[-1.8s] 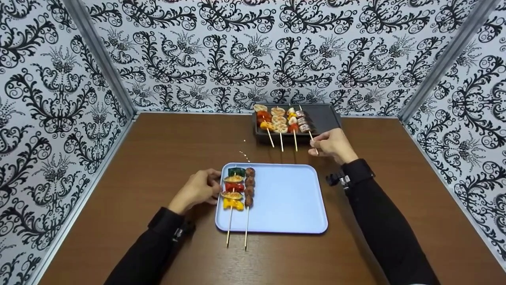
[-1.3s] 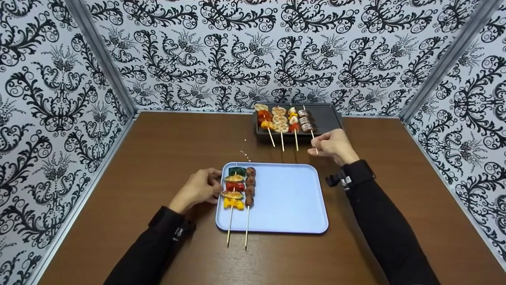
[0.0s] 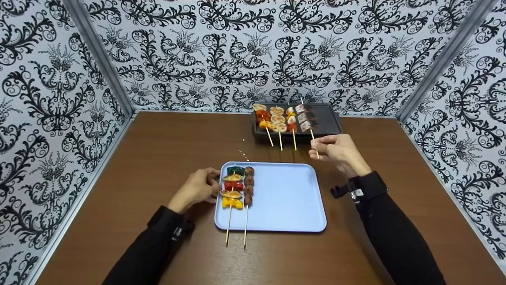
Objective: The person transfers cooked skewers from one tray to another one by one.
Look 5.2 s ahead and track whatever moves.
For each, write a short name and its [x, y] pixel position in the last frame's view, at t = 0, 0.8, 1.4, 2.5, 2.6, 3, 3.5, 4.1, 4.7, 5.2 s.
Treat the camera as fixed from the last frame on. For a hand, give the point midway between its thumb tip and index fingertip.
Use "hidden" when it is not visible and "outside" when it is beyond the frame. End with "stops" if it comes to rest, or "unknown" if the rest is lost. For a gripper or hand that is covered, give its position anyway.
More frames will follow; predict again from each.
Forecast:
skewer of silver-grey fish chunks: [308, 123] [299, 130] [289, 143] [274, 165] [274, 167] [271, 175] [271, 179] [270, 183] [269, 186] [267, 190]
right hand: [314, 147] [306, 158] [298, 173] [287, 197] [286, 199] [284, 206] [283, 209] [283, 211] [280, 215] [276, 220]

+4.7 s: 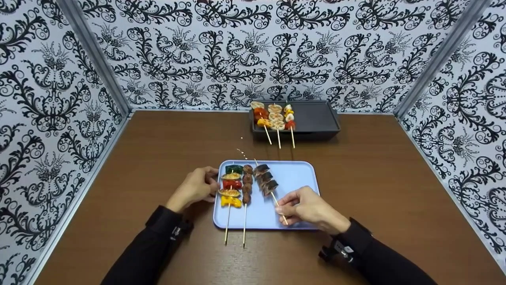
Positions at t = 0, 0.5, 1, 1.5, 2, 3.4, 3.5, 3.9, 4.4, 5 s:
skewer of silver-grey fish chunks: [267, 184] [265, 188] [264, 191] stops
right hand: [278, 213] [275, 218] [270, 224] [264, 225] [262, 226] [284, 190] [286, 186] [298, 171] [307, 152] [302, 140]

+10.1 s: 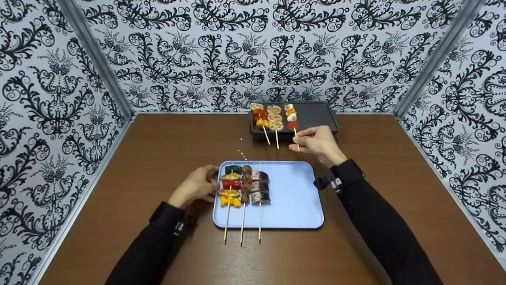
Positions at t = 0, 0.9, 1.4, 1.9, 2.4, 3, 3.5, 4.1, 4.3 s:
skewer of white balls and colorful peppers: [292, 120] [293, 126] [293, 133] [294, 143] [294, 149] [291, 163] [286, 175] [281, 183] [279, 186]
right hand: [296, 140] [300, 150] [302, 158] [304, 169] [304, 177] [303, 192] [298, 205] [289, 214] [286, 216]

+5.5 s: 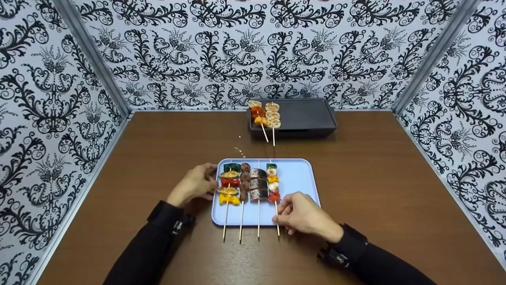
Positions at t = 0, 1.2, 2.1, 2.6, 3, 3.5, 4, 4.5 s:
right hand: [278, 220] [282, 213] [291, 181] [292, 161] [293, 147] [288, 138] [284, 134] [278, 134]

